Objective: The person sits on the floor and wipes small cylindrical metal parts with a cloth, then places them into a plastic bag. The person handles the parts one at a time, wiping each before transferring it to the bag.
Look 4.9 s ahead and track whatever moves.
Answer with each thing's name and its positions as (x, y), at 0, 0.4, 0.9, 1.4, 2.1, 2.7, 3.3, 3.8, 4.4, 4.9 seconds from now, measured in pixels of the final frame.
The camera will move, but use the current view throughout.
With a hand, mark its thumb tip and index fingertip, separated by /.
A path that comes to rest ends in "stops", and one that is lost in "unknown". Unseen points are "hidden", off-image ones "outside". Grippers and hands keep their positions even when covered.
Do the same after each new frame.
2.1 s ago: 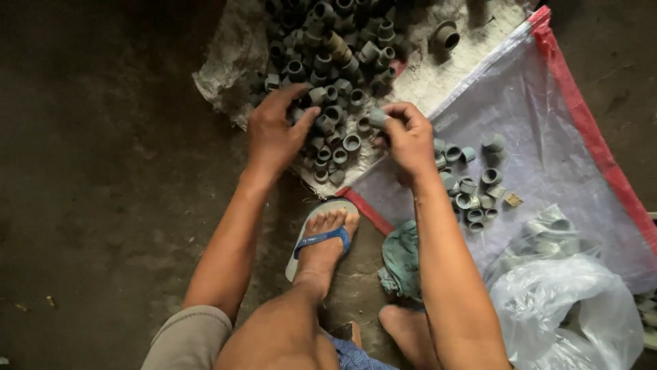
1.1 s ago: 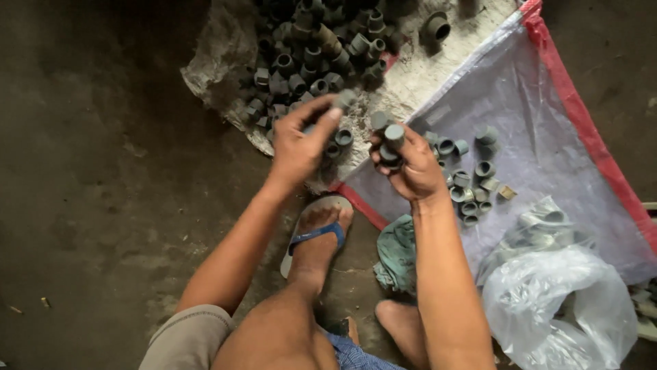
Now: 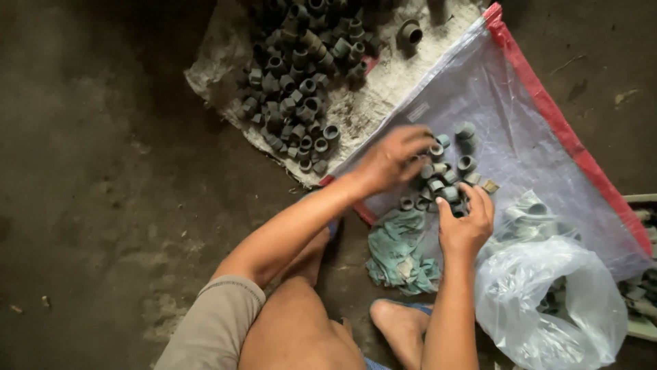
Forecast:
small dark grey fitting: hidden hidden hidden hidden (332, 117) (387, 119) (418, 167) hidden hidden hidden
small dark grey cap: hidden hidden hidden hidden hidden hidden hidden (329, 132) (342, 131) (370, 164)
left hand: (428, 161)/(434, 143) (347, 145)/(348, 135) (291, 103)/(284, 89) (323, 144)/(316, 122) (310, 121)/(302, 104) (298, 124)/(294, 101) (271, 126)/(254, 102) (319, 141)/(315, 130) (321, 135)/(320, 127) (329, 140)/(326, 124)
right hand: (438, 201)/(462, 187) (429, 251)/(430, 237) (388, 290)/(394, 278) (366, 246)/(370, 231) (328, 114)/(325, 92) (379, 115)/(386, 101) (414, 167)/(420, 154) (364, 142)/(369, 130) (342, 139)/(347, 119) (376, 144)/(369, 153)

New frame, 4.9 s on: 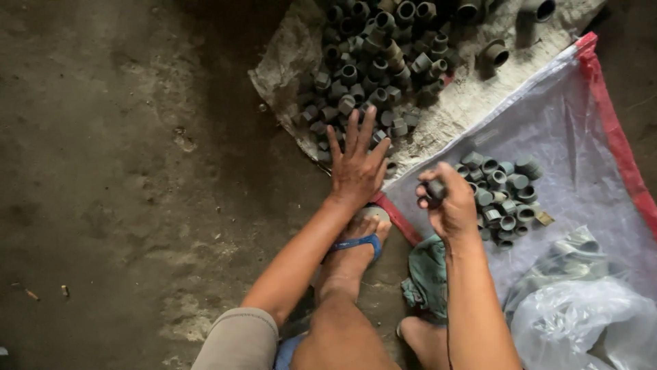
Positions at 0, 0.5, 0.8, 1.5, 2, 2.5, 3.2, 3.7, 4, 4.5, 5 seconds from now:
small dark grey cap: (435, 190) (417, 174) (424, 197) (526, 225) hidden hidden hidden hidden hidden hidden hidden
small grey cylindrical cap: (379, 138) (366, 146) (416, 194) (529, 219) hidden hidden hidden hidden hidden hidden hidden
small grey fitting: hidden hidden hidden hidden hidden (402, 142) (469, 209) (521, 220) hidden hidden hidden
small grey threaded fitting: hidden hidden hidden hidden hidden (404, 106) (404, 106) (401, 110) (464, 196) (526, 222) (524, 218)
left hand: (385, 157)/(387, 141) (372, 153)/(362, 141) (433, 218)/(434, 204) (374, 153)/(370, 139) (390, 126)/(390, 118) (388, 131)/(390, 113) (418, 191)/(422, 175) (408, 134)/(406, 138) (458, 209)/(462, 195) (387, 102)/(416, 91) (384, 45)/(386, 52)
right hand: (438, 167)/(429, 176) (405, 166)/(407, 159) (433, 186)/(414, 177) (513, 216)/(538, 211) (403, 148)/(407, 118) (399, 154)/(407, 133) (470, 200)/(469, 195) (513, 215)/(528, 206) (476, 197)/(466, 186) (511, 236)/(534, 225) (511, 234)/(534, 222)

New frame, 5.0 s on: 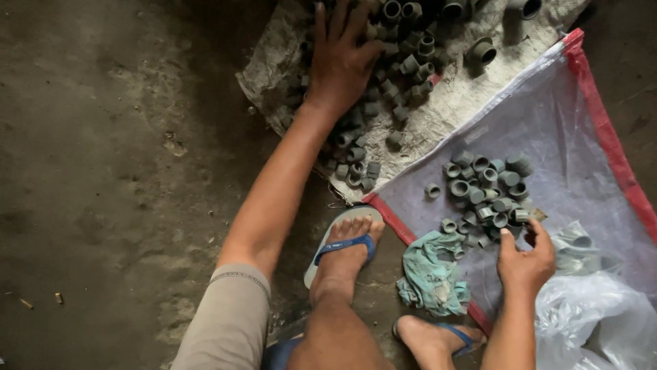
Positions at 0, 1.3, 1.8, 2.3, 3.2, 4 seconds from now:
left hand: (377, 44)/(379, 50) (304, 100)/(304, 79) (284, 112)/(275, 97) (368, 144)/(353, 116) (350, 152)/(354, 135) (363, 153)/(360, 150)
right hand: (509, 232)/(531, 219) (432, 230)/(436, 218) (409, 229)/(414, 219) (394, 228)/(397, 215) (408, 234)/(411, 223) (414, 231)/(416, 220)

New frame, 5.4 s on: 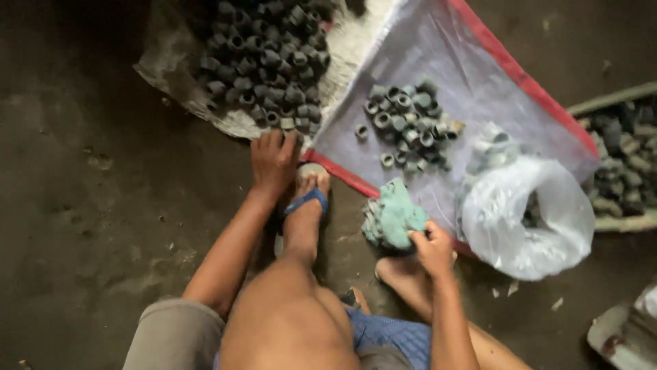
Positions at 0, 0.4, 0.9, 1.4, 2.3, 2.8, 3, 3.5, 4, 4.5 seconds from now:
green cloth rag: (394, 217) (460, 306) (454, 337) (419, 303) (424, 300) (409, 279) (406, 269) (393, 263) (383, 244) (397, 240)
small grey threaded cap: hidden hidden (297, 137) (297, 137) (297, 137) (297, 137) (293, 134) (391, 126) hidden hidden
left hand: (298, 142)/(295, 136) (289, 142)/(283, 126) (267, 131)/(263, 115) (281, 129)/(281, 120) (324, 156)/(328, 149) (284, 117)/(283, 109) (291, 127)/(287, 124) (372, 163)/(374, 134) (301, 143)/(303, 126) (286, 126)/(284, 115)
right hand: (412, 230)/(414, 228) (473, 271)/(466, 263) (474, 280)/(471, 280) (448, 264)/(448, 261) (426, 260)/(439, 252) (418, 253)/(425, 240) (422, 251)/(425, 240) (418, 250)/(424, 237) (412, 243)/(412, 231) (432, 251)/(442, 250)

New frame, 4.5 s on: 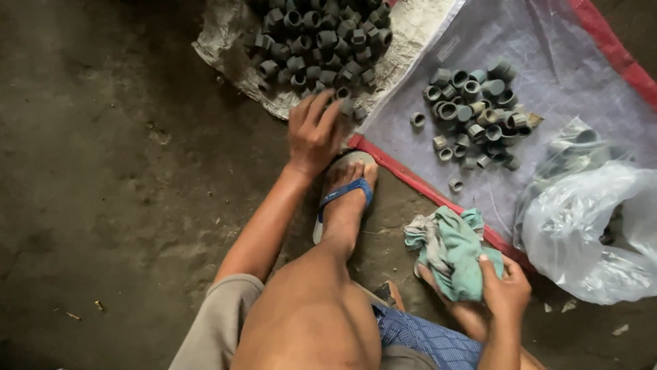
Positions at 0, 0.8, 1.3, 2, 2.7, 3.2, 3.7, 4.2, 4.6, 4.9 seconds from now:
green cloth rag: (452, 250) (440, 240) stops
left hand: (341, 113)/(340, 101) (335, 106)/(342, 91) (341, 115)/(336, 114) (361, 102)/(356, 90) (377, 83)/(380, 60) (356, 103)/(362, 88) (333, 49)/(339, 47) (341, 51)/(344, 50) (340, 59)/(347, 50) (455, 94)/(450, 78)
right hand: (484, 258)/(495, 258) (455, 230)/(458, 225) (456, 237)/(460, 233) stops

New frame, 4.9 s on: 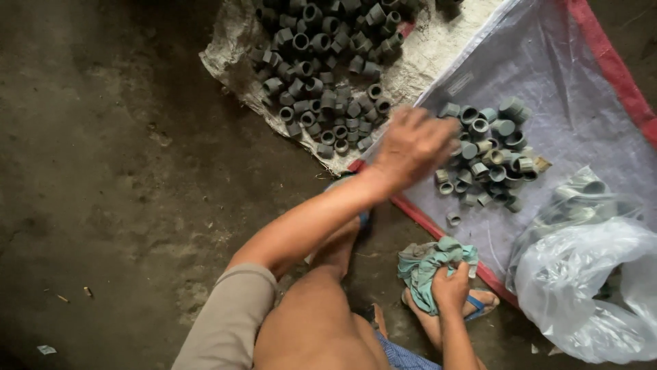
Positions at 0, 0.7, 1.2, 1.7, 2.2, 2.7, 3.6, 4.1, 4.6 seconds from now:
grey hexagonal pipe adapter: hidden hidden hidden hidden (291, 69) (255, 71) (253, 80) hidden hidden
left hand: (459, 137)/(456, 120) (350, 114)/(345, 108) (317, 90)/(309, 92) (317, 80)/(303, 67) (291, 82)/(285, 63) (259, 83)/(248, 67) (266, 80)/(254, 59) (256, 83)/(260, 75) (285, 85)/(268, 70)

